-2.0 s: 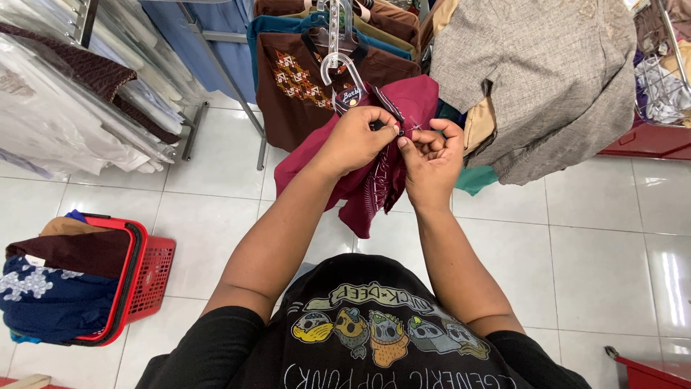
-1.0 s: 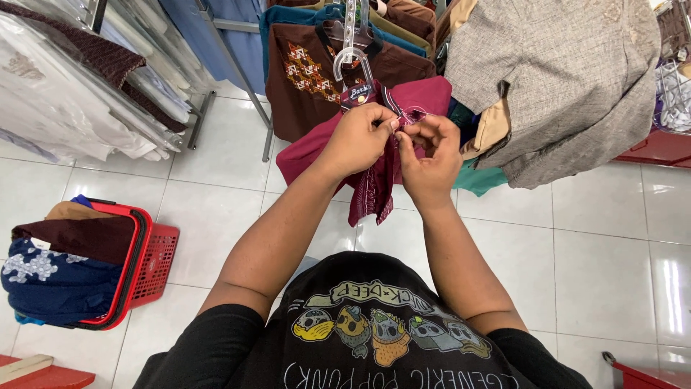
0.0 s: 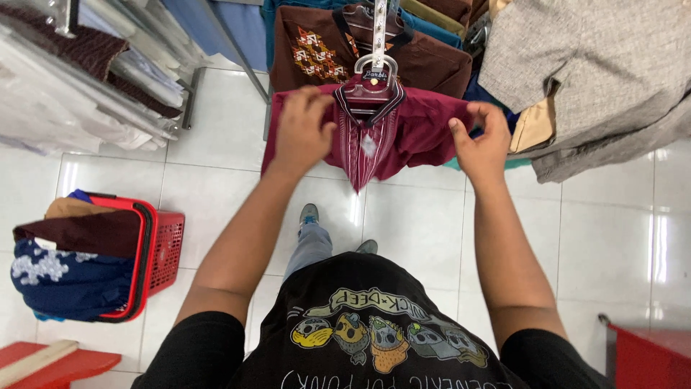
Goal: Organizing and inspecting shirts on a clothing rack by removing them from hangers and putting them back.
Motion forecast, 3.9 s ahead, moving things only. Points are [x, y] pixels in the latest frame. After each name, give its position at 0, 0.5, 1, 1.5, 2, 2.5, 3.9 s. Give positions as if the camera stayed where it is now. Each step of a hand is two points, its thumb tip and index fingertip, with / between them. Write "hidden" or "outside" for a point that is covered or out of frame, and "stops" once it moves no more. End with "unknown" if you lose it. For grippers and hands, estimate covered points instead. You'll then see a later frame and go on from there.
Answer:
maroon embroidered shirt on a clear hanger: [367, 140] [354, 112] [344, 119] [335, 119] [346, 122] [356, 127] [367, 168]
left hand: [339, 120]/[331, 100] [281, 63]/[285, 59] [309, 82]/[320, 69] [312, 87]/[324, 65] [296, 72]/[301, 64] [294, 70]/[291, 42] [355, 231]/[356, 228]
right hand: [453, 122]/[471, 109] [431, 141]/[439, 135] [411, 138]/[425, 120] [407, 113]/[414, 108] [427, 141]/[439, 126] [437, 150]/[454, 149] [414, 229]/[410, 230]

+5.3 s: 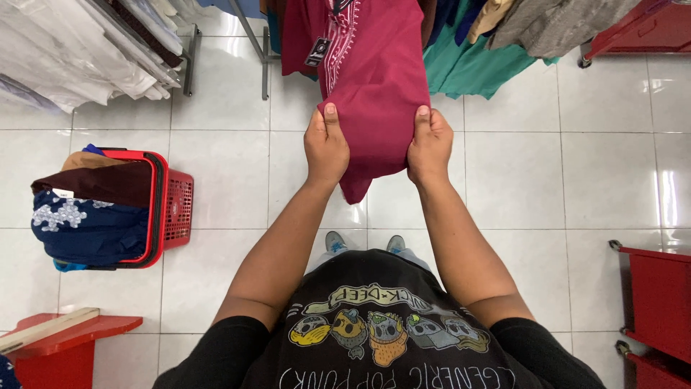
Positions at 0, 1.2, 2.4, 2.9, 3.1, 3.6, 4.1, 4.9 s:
maroon embroidered shirt on a clear hanger: [362, 65] [444, 88] [412, 72] [387, 100] [372, 104] [386, 98] [397, 92] [420, 95]
left hand: [326, 107]/[339, 126] [411, 140]/[416, 148] [383, 143]/[391, 157] [365, 124]/[374, 129] [365, 145]/[373, 149] [373, 151]/[379, 165] [394, 150]/[393, 161] [415, 162]/[409, 160]
right hand: [426, 111]/[415, 125] [488, 144]/[474, 121] [459, 146]/[451, 156] [454, 150]/[450, 141] [436, 183]/[434, 148] [467, 170]/[450, 176] [469, 166]/[462, 165] [464, 145]/[465, 134]

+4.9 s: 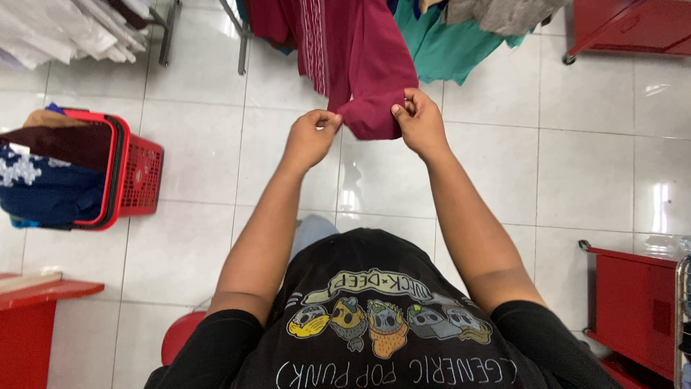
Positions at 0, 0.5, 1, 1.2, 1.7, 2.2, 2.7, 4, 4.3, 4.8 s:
maroon embroidered shirt on a clear hanger: [340, 45] outside outside outside outside outside outside [257, 3] [256, 4] [254, 13]
left hand: [339, 119]/[336, 119] [272, 87]/[270, 88] outside outside outside [222, 4]/outside [234, 37]/[238, 36] [218, 51]/[224, 64] [214, 35]/[227, 48] [233, 76]/[240, 77]
right hand: [392, 106]/[393, 95] [388, 83]/[396, 73] outside outside outside outside [317, 12]/[314, 3] [294, 67]/[290, 65] [294, 52]/[287, 64] [303, 75]/[300, 69]

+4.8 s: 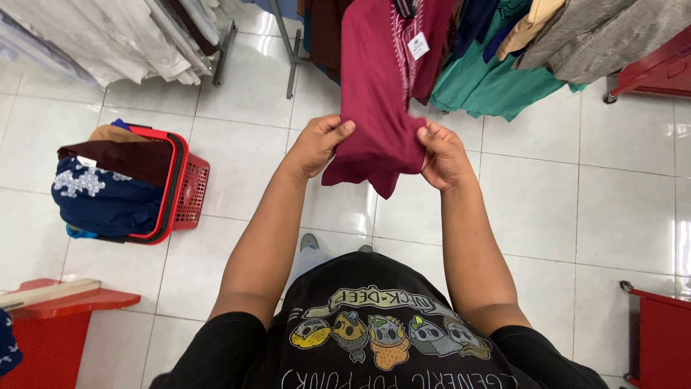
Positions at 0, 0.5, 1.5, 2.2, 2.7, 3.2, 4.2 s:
maroon embroidered shirt on a clear hanger: [389, 76] [364, 65] [312, 50] [297, 61] [343, 62] [396, 75] [385, 65]
left hand: [353, 127]/[357, 127] [307, 98]/[321, 112] [281, 103]/[292, 120] [249, 91]/[262, 107] [309, 99]/[318, 90] [376, 128]/[387, 137] [354, 131]/[358, 129]
right hand: [418, 129]/[413, 122] [417, 100]/[402, 114] [336, 122]/[330, 133] [343, 132]/[341, 133] [400, 107]/[391, 109] [435, 127]/[424, 123] [419, 116]/[414, 108]

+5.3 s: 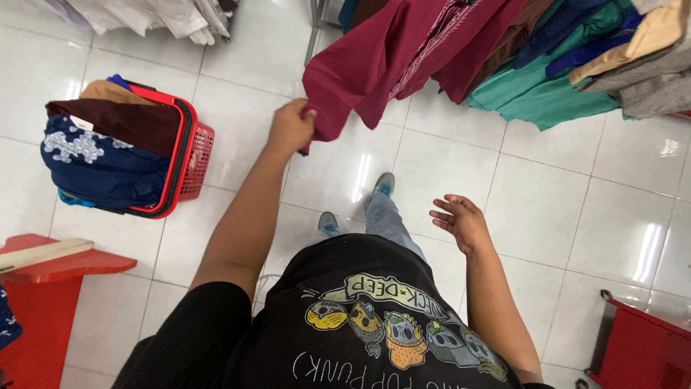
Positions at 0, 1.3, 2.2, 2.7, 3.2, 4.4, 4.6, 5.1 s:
maroon embroidered shirt on a clear hanger: [405, 49] [437, 61] [465, 83] [468, 104] [485, 119] [489, 122] [458, 124] [449, 125]
left hand: [314, 113]/[312, 110] [433, 66]/[422, 70] [338, 67]/[338, 67] [325, 73]/[334, 87] [346, 161]/[355, 138] [361, 164]/[363, 152] [353, 144]/[357, 148] [296, 133]/[307, 149]
right hand: [451, 198]/[446, 197] [446, 80]/[439, 85] [578, 160]/[572, 151] [594, 154]/[584, 156] [597, 210]/[585, 169] [601, 183]/[599, 157] [553, 174]/[546, 175] [571, 194]/[560, 199]

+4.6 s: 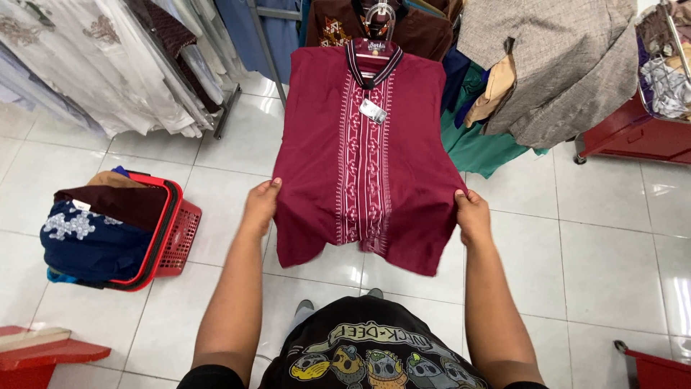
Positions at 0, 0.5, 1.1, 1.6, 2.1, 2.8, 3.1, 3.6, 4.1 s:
maroon embroidered shirt on a clear hanger: [365, 157] [351, 154] [322, 175] [324, 164] [347, 177] [377, 161] [379, 175] [371, 162] [364, 168]
left hand: [282, 179]/[287, 183] [233, 172]/[242, 183] [233, 190]/[237, 190] [195, 177]/[210, 188] [238, 210]/[244, 193] [264, 209]/[274, 218] [274, 221]/[282, 206] [287, 221]/[289, 218] [268, 211]/[258, 210]
right hand: [457, 191]/[452, 193] [470, 202]/[462, 207] [406, 241]/[406, 234] [446, 241]/[438, 248] [440, 257]/[455, 220] [490, 214]/[486, 223] [497, 234]/[494, 212] [477, 223]/[474, 222] [468, 225]/[464, 233]

